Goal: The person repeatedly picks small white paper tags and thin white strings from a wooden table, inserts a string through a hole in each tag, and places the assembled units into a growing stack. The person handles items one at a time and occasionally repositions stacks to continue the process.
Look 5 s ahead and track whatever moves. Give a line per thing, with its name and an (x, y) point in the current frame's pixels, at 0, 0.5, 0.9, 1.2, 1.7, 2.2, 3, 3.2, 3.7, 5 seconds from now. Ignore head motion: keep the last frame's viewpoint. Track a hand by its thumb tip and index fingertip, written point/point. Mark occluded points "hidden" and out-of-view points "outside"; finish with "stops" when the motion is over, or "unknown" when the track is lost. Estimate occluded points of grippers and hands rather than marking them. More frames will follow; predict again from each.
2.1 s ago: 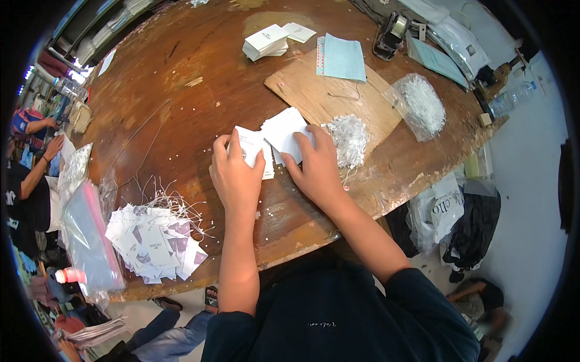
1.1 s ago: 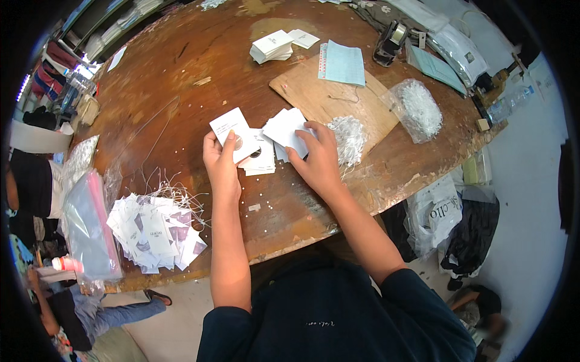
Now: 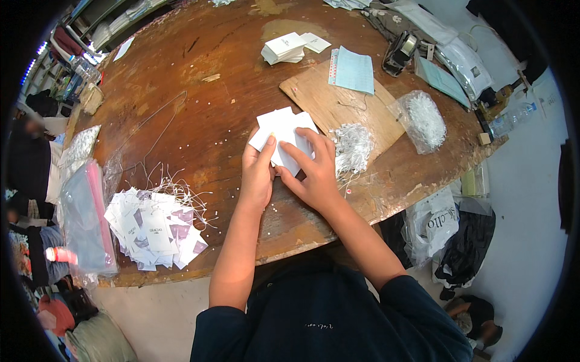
small printed paper tag: (280, 132) (280, 133) (282, 133) (283, 134) (282, 138) (287, 146) (285, 147) (286, 147) (286, 147) hidden
white tag with purple-patterned front: (279, 148) (279, 146) (280, 149) (280, 149) (282, 153) (291, 159) (291, 158) (291, 158) (292, 158) hidden
thin white string: hidden hidden (364, 133) (383, 128) (397, 120) (308, 123) (306, 131) (308, 129) (306, 127) hidden
left hand: (271, 135)/(273, 122) (271, 136)/(270, 124) (271, 135)/(268, 123) (273, 134)/(273, 123) (278, 137)/(275, 125) (279, 143)/(287, 131) (286, 141)/(288, 129) (288, 142)/(292, 131) (289, 143)/(292, 133) (209, 194)/(186, 186)
right hand: (282, 169)/(285, 145) (283, 171)/(286, 145) (363, 130)/(367, 128) (386, 122)/(387, 126) (413, 106)/(404, 111) (305, 148)/(301, 140) (308, 129)/(306, 131) (307, 130)/(310, 133) (304, 131)/(309, 131) (295, 159)/(309, 140)

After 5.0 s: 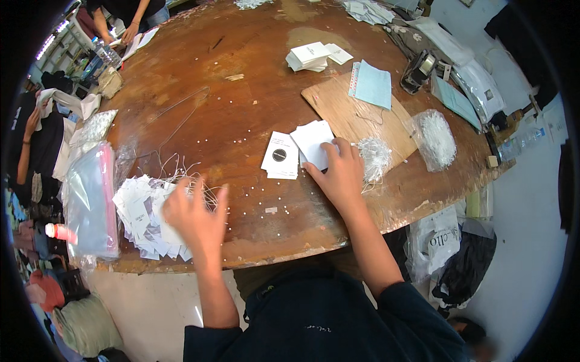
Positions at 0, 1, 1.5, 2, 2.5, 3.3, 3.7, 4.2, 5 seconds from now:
small printed paper tag: (279, 154) (268, 151) (263, 139) (292, 139) (291, 139) (291, 143) (288, 138) (291, 140) (310, 165)
white tag with purple-patterned front: (314, 142) (315, 140) (316, 136) (294, 149) (290, 149) (290, 152) (288, 152) (290, 154) (315, 176)
thin white string: hidden hidden hidden hidden hidden hidden hidden (389, 143) (327, 136)
left hand: (223, 190)/(201, 180) (273, 160)/(254, 140) (255, 139)/(253, 139) (267, 141)/(277, 126) (282, 142)/(275, 128) (282, 147)/(275, 130) (279, 142)/(270, 127) (282, 143)/(273, 127) (306, 165)/(306, 145)
right hand: (310, 165)/(325, 148) (313, 163)/(326, 146) (313, 161)/(327, 142) (296, 175)/(300, 149) (294, 178)/(297, 150) (294, 182)/(297, 154) (379, 145)/(386, 141) (394, 139)/(397, 144) (336, 133)/(326, 126)

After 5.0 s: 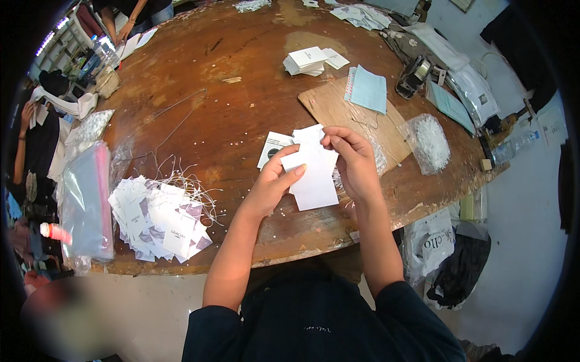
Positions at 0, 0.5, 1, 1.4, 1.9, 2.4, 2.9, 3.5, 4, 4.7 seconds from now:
small printed paper tag: (306, 167) (312, 173) (322, 181) (318, 177) (302, 159) (301, 159) (294, 153) (170, 219) stops
white tag with purple-patterned front: (311, 179) (309, 186) (315, 194) (311, 190) (300, 169) (300, 167) (283, 146) (174, 211) (176, 217) (176, 217)
thin white string: (324, 139) (334, 143) (317, 151) (311, 149) (329, 138) (313, 140) (319, 152) hidden hidden hidden
small printed paper tag: (275, 151) (275, 151) (275, 151) (275, 151) (275, 151) (275, 151) (275, 151) (275, 151) (280, 150) (262, 138)
left hand: (302, 168)/(302, 148) (304, 172)/(310, 152) (310, 179)/(315, 161) (307, 176)/(310, 156) (295, 156)/(294, 140) (297, 159)/(292, 143) (297, 168)/(309, 154) (180, 209)/(162, 199) (288, 162)/(268, 148) (267, 149)/(245, 120)
right hand: (332, 137)/(323, 129) (347, 126)/(340, 116) (339, 132)/(310, 126) (340, 136)/(304, 134) (353, 133)/(351, 126) (315, 146)/(318, 144) (321, 143)/(315, 151) (314, 148)/(325, 143) (306, 161)/(321, 147) (309, 155)/(323, 141)

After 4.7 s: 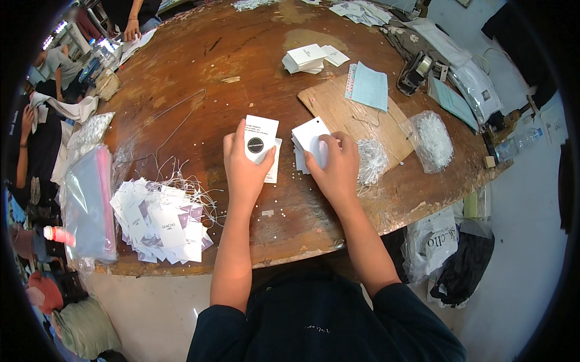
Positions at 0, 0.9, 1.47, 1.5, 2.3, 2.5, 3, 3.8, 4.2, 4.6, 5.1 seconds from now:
small printed paper tag: (258, 140) (289, 139) (288, 140) (288, 140) (282, 137) (285, 138) (285, 142) (316, 172) (321, 173) (304, 158) (301, 156)
white tag with purple-patterned front: (313, 139) (288, 153) (287, 153) (287, 153) (280, 153) (283, 154) (283, 158) (310, 183) (312, 187) (302, 166) (299, 161)
thin white string: hidden hidden hidden hidden hidden (379, 149) (388, 150) (317, 146) (348, 136) (320, 146) (314, 141)
left hand: (267, 149)/(244, 120) (278, 144)/(287, 133) (281, 147)/(287, 135) (281, 147)/(286, 135) (274, 144)/(276, 133) (277, 144)/(279, 135) (278, 147)/(279, 135) (302, 171)/(312, 160) (308, 176)/(319, 166) (298, 157)/(303, 148) (300, 167)/(299, 151)
right hand: (310, 154)/(323, 140) (287, 171)/(294, 143) (286, 171)/(293, 142) (286, 171)/(293, 142) (361, 148)/(370, 139) (382, 148)/(386, 149) (393, 137)/(389, 145) (326, 144)/(318, 146) (375, 117)/(366, 117) (321, 149)/(322, 154) (318, 146)/(317, 146)

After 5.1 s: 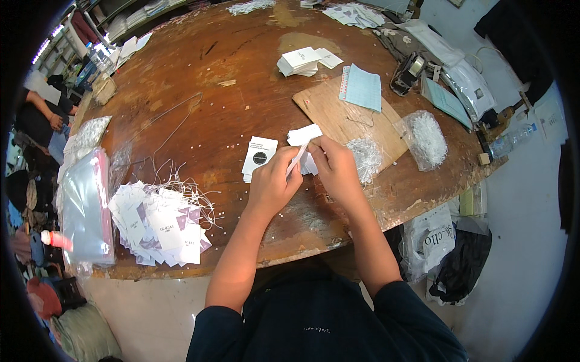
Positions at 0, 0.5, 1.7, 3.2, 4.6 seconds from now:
small printed paper tag: (297, 157) (291, 172) (170, 230) stops
white tag with purple-patterned front: (295, 162) (269, 159) (170, 222) stops
small printed paper tag: (260, 157) (260, 157) (259, 154) (252, 158) (237, 156)
white tag with purple-patterned front: (306, 140) (306, 140) (307, 145) (307, 147) (233, 179)
left hand: (297, 167)/(295, 152) (296, 186)/(304, 178) (268, 161)/(246, 144) (257, 155)/(236, 140) (233, 164)/(246, 150)
right hand: (314, 146)/(313, 147) (313, 136)/(315, 155) (304, 160)/(316, 145) (305, 158)/(317, 144) (262, 196)/(263, 169)

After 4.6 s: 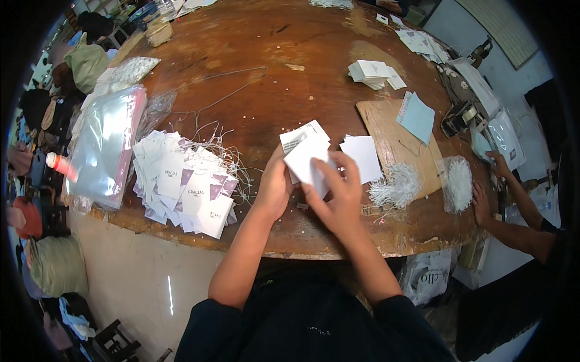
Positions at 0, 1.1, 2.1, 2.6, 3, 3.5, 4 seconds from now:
small printed paper tag: (304, 142) (298, 165) (308, 178) (311, 181) (307, 183) (308, 184) (328, 205)
white tag with purple-patterned front: (311, 165) (297, 180) (310, 193) (308, 192) (304, 194) (305, 193) (321, 219)
thin white string: hidden hidden hidden hidden (416, 181) (437, 186) (317, 183)
left hand: (287, 148)/(302, 138) (292, 166)/(304, 157) (303, 176)/(314, 168) (307, 179)/(311, 172) (303, 178)/(307, 172) (305, 178)/(308, 170) (320, 204)/(328, 196)
right hand: (306, 188)/(316, 162) (295, 198)/(300, 169) (319, 166)/(318, 163) (369, 169)/(377, 163) (420, 178)/(420, 179) (455, 176)/(446, 178) (328, 195)/(323, 183)

